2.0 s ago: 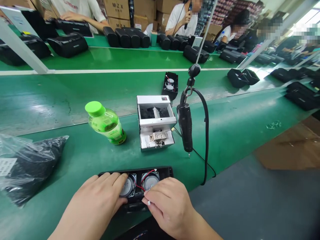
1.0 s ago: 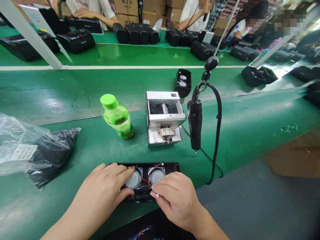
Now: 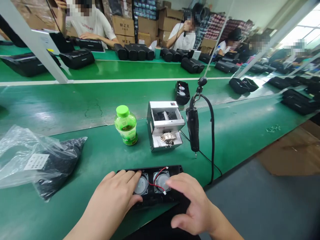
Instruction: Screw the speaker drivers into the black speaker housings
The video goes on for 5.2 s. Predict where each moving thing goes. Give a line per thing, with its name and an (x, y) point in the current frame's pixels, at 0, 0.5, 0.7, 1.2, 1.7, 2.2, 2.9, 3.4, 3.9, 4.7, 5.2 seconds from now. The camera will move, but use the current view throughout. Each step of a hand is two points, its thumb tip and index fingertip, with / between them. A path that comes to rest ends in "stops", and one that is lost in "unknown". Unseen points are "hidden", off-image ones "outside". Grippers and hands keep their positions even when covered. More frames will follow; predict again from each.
black electric screwdriver: (193, 129) (193, 129) (191, 126) (232, 145) (238, 150) (242, 153) (245, 120) (210, 114) (253, 151) (223, 152) (215, 151)
black speaker housing with two drivers: (149, 187) (148, 187) (144, 189) (143, 187) (143, 189) (143, 189) (147, 189) (148, 189) (148, 189) (147, 193) (147, 193)
left hand: (131, 194)/(139, 174) (146, 191)/(150, 177) (156, 191)/(163, 174) (150, 186)/(159, 176) (152, 186)/(159, 175) (151, 187)/(159, 176) (153, 194)/(162, 169) (156, 214)/(152, 168) (159, 194)/(160, 178) (160, 193)/(162, 179) (163, 196)/(163, 180)
right hand: (172, 227)/(168, 184) (187, 143)/(199, 125) (187, 131)/(188, 121) (237, 148)/(218, 134) (242, 155)/(221, 137) (248, 159)/(225, 140) (276, 127)/(221, 119) (226, 132)/(184, 112) (314, 152)/(241, 128) (216, 156)/(200, 147) (212, 153)/(195, 145)

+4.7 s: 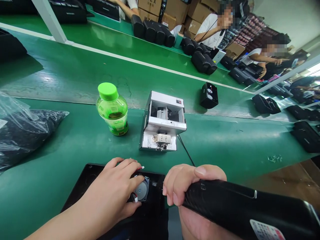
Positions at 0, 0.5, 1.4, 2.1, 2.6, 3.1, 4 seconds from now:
black electric screwdriver: (242, 208) (230, 198) (209, 204) (229, 196) (251, 165) outside outside
left hand: (135, 198)/(142, 184) (137, 203)/(142, 185) (139, 202)/(143, 184) (139, 203)/(144, 183) (139, 205)/(145, 183) (140, 200)/(144, 181) (141, 199)/(142, 183)
right hand: (223, 200)/(203, 178) (217, 192)/(195, 170) (197, 209)/(171, 176) outside/(203, 167) unknown

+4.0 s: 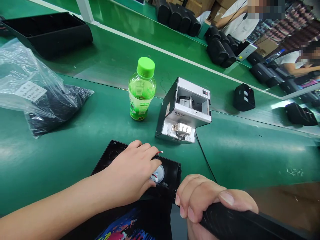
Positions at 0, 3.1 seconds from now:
left hand: (155, 181)/(157, 168) (166, 196)/(163, 199)

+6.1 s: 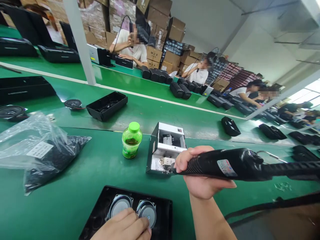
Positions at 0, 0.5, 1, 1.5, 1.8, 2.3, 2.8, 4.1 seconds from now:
black electric screwdriver: (218, 164) (219, 205) (176, 205) (170, 204) (171, 199) (161, 193) (228, 178) outside
black speaker housing with two drivers: (131, 216) (131, 216) (130, 217) (131, 216) (131, 215) (130, 217) (142, 215) (143, 214)
right hand: (250, 192)/(191, 153) (233, 200)/(215, 177) (188, 211)/(157, 185) (182, 214)/(152, 187) (186, 231)/(146, 188) (165, 234)/(146, 183) (263, 199)/(202, 154) (219, 230)/(206, 239)

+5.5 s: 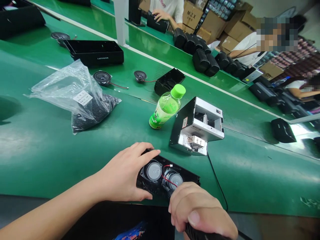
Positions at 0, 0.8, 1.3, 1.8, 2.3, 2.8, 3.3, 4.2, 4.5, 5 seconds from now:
black electric screwdriver: (202, 230) (192, 222) (244, 190) (309, 149) (316, 154) outside outside (295, 183) (273, 171) (268, 165)
black speaker housing with two drivers: (165, 179) (164, 179) (158, 176) (163, 177) (167, 176) (169, 178) (167, 178) (163, 179) stops
left hand: (146, 195)/(159, 153) (147, 204)/(159, 150) (145, 200)/(150, 148) (139, 171)/(149, 160) (155, 167)/(165, 155) (173, 172)/(178, 179) (167, 180)/(174, 191) (143, 176)/(158, 164) (146, 175)/(156, 165) (143, 179)/(157, 164)
right hand: (193, 230)/(187, 226) (199, 211)/(176, 228) unknown

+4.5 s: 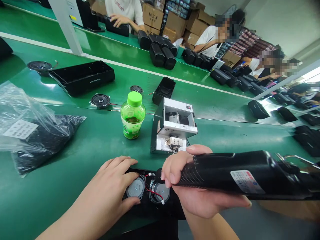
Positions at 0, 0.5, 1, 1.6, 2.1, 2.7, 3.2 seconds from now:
black electric screwdriver: (227, 173) (223, 167) (215, 166) (206, 172) (200, 179) (253, 175) (315, 213)
left hand: (130, 195)/(138, 180) (128, 200)/(139, 179) (129, 197)/(141, 181) (128, 197)/(140, 183) (129, 197)/(140, 184) (137, 188)/(145, 178) (147, 192)/(158, 198)
right hand: (262, 204)/(193, 151) (253, 194)/(193, 149) (245, 193)/(185, 151) (250, 216)/(174, 154) (224, 218)/(165, 160) outside/(219, 153) unknown

